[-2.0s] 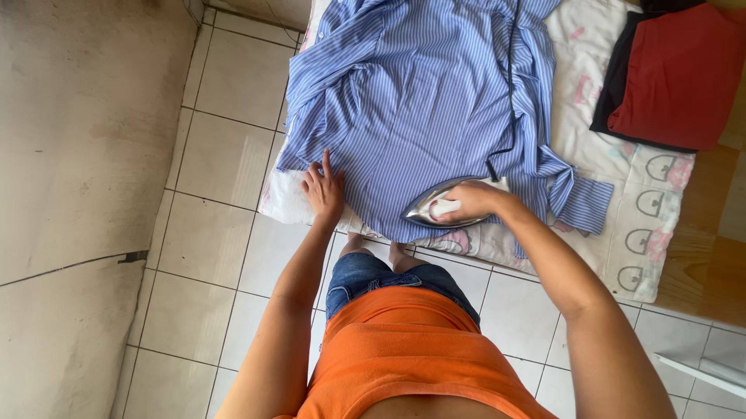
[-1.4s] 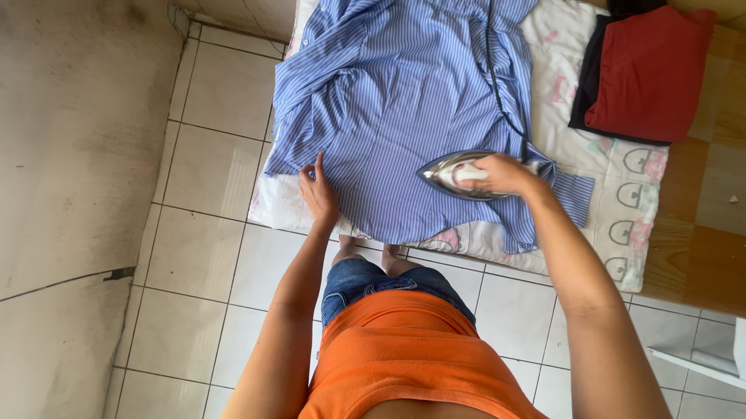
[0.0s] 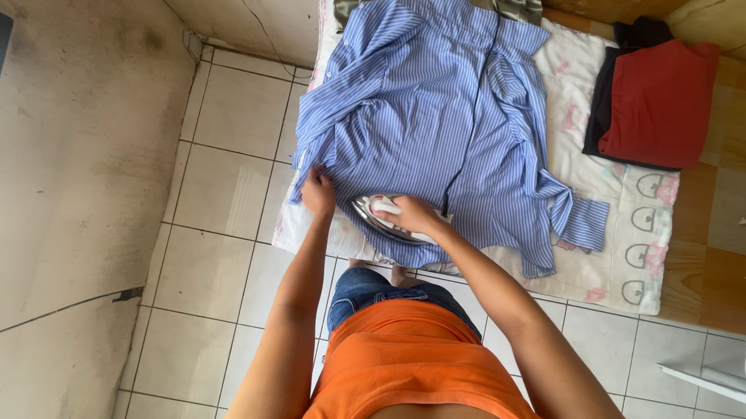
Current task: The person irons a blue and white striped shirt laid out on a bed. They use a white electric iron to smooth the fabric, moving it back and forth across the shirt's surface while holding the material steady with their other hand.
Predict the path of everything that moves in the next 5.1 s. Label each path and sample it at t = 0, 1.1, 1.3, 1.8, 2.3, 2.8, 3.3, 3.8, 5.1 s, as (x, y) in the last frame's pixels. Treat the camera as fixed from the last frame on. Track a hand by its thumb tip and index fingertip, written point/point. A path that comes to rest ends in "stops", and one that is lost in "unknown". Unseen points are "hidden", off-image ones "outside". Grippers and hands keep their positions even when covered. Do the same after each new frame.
white electric iron: (396, 219) (426, 208) (441, 207) (438, 191) (435, 174) (431, 168) (453, 178) (462, 172) (421, 185)
left hand: (320, 175)/(322, 169) (347, 181)/(341, 162) (354, 184)/(342, 162) (385, 181)/(384, 158) (386, 180)/(383, 159) (387, 179)/(385, 157) (386, 180)/(384, 158) (387, 180)/(385, 158) (367, 163)/(360, 143)
right hand: (376, 216)/(392, 215) (409, 195)/(417, 195) (430, 191)/(439, 194) (434, 171)/(439, 186) (435, 149)/(434, 168) (431, 140)/(431, 163) (457, 150)/(456, 170) (467, 145)/(462, 165) (421, 164)/(424, 185)

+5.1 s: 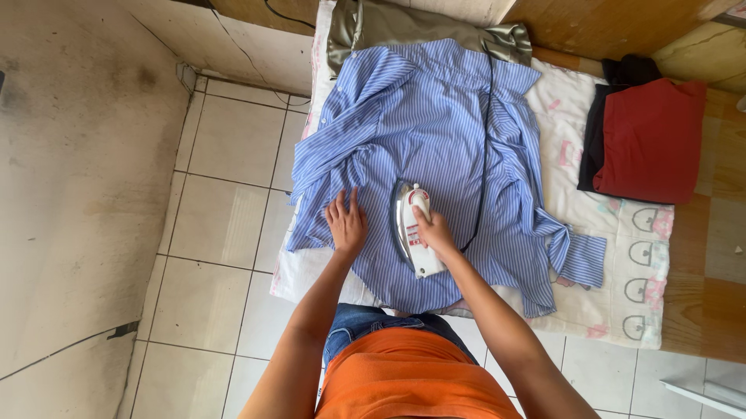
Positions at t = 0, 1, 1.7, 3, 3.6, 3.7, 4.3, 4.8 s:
white electric iron: (416, 228) (401, 222) (409, 228) (434, 213) (449, 186) (450, 199) (455, 197) (458, 219)
left hand: (360, 207)/(353, 188) (343, 187)/(336, 188) (342, 190)/(335, 188) (379, 196)/(373, 174) stops
right hand: (414, 208)/(419, 228) (397, 200)/(400, 218) (405, 205)/(410, 214) (433, 189)/(436, 203) (450, 157)/(449, 176) (450, 171)/(450, 190) (458, 168)/(459, 185) (460, 193)/(461, 213)

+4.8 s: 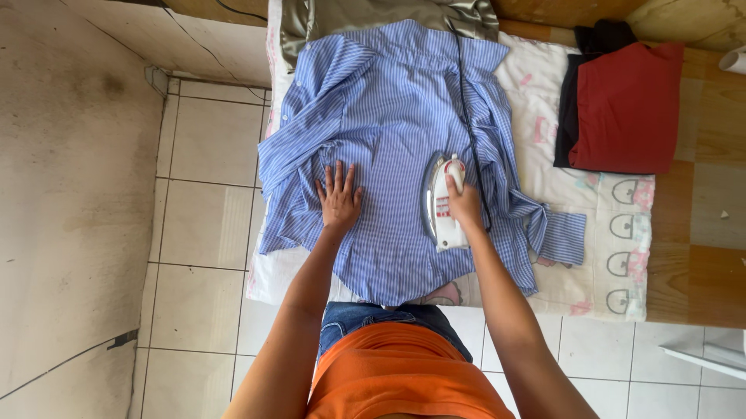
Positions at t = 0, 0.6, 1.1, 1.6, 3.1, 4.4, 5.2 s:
white electric iron: (446, 203) (460, 185) (459, 212) (439, 215) (414, 228) (444, 245) (478, 213)
right hand: (447, 176)/(450, 196) (464, 156)/(465, 172) (458, 188)/(460, 210) (432, 195)/(437, 210) (400, 232)/(418, 227) (427, 253)/(441, 245) (470, 188)/(482, 200)

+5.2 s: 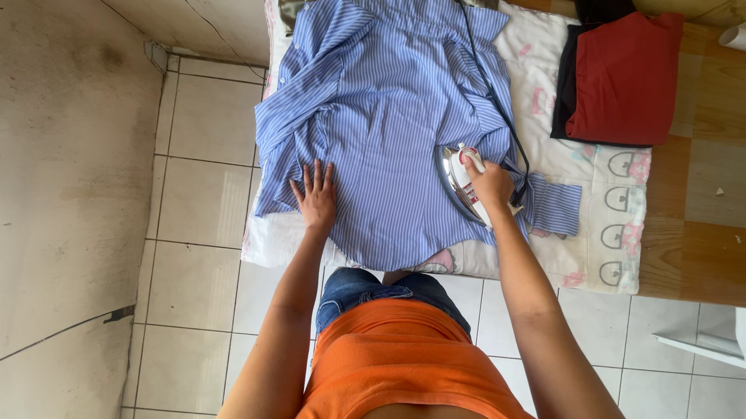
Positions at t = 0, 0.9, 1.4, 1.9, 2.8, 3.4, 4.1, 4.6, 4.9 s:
white electric iron: (472, 186) (478, 189) (489, 212) (470, 208) (418, 220) (441, 217) (435, 220) (412, 217) (411, 217)
left hand: (333, 184)/(329, 164) (353, 183)/(346, 161) (353, 184)/(348, 162) (354, 187)/(351, 166) (353, 187)/(352, 166) (350, 187)/(347, 165) (341, 184)/(338, 162) stops
right hand: (464, 160)/(477, 174) (471, 162)/(481, 175) (483, 193)/(495, 199) (459, 214)/(473, 208) (407, 240)/(418, 229) (430, 234)/(440, 222) (423, 235)/(435, 223) (394, 223)/(412, 216) (390, 220)/(409, 214)

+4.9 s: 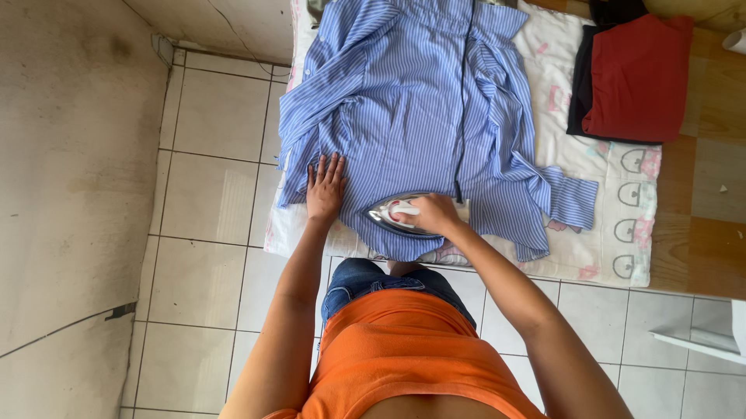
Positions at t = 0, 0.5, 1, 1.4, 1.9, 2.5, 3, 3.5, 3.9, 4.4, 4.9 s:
white electric iron: (415, 215) (448, 211) (413, 198) (466, 204) (418, 184) (435, 187) (431, 179) (425, 138) (440, 177) (450, 143) (448, 168)
left hand: (344, 178)/(341, 157) (345, 177)/(342, 157) (341, 177)/(337, 157) (342, 178)/(337, 158) (346, 176)/(340, 155) (345, 177)/(339, 156) (368, 167)/(360, 144) stops
right hand: (395, 218)/(413, 212) (432, 206)/(451, 208) (392, 191)/(411, 191) (453, 193)/(465, 195) (399, 171)/(412, 173) (420, 169)/(433, 178) (426, 160)/(432, 172) (420, 110)/(425, 131) (437, 153)/(444, 170) (450, 112)/(453, 132) (447, 140)/(450, 162)

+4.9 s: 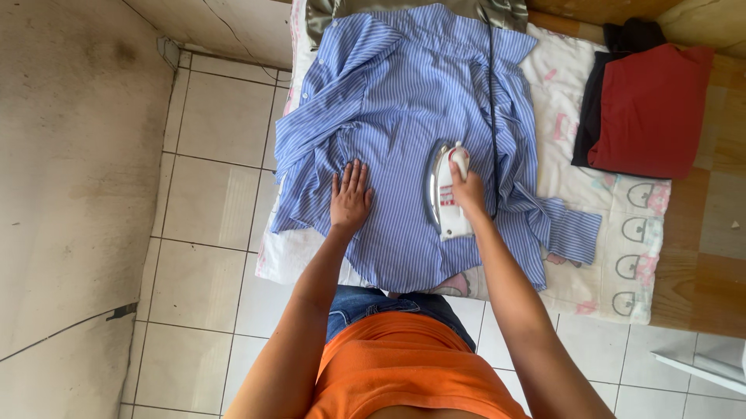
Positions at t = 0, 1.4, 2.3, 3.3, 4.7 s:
white electric iron: (451, 191) (449, 220) (451, 200) (476, 198) (433, 202)
left hand: (370, 188)/(363, 165) (369, 188)/(362, 164) (369, 187)/(361, 163) (367, 189)/(361, 165) (348, 177)/(339, 154)
right hand: (451, 164)/(453, 185) (446, 197)/(450, 214) (449, 176)/(454, 192) (480, 171)/(479, 191) (427, 180)/(435, 198)

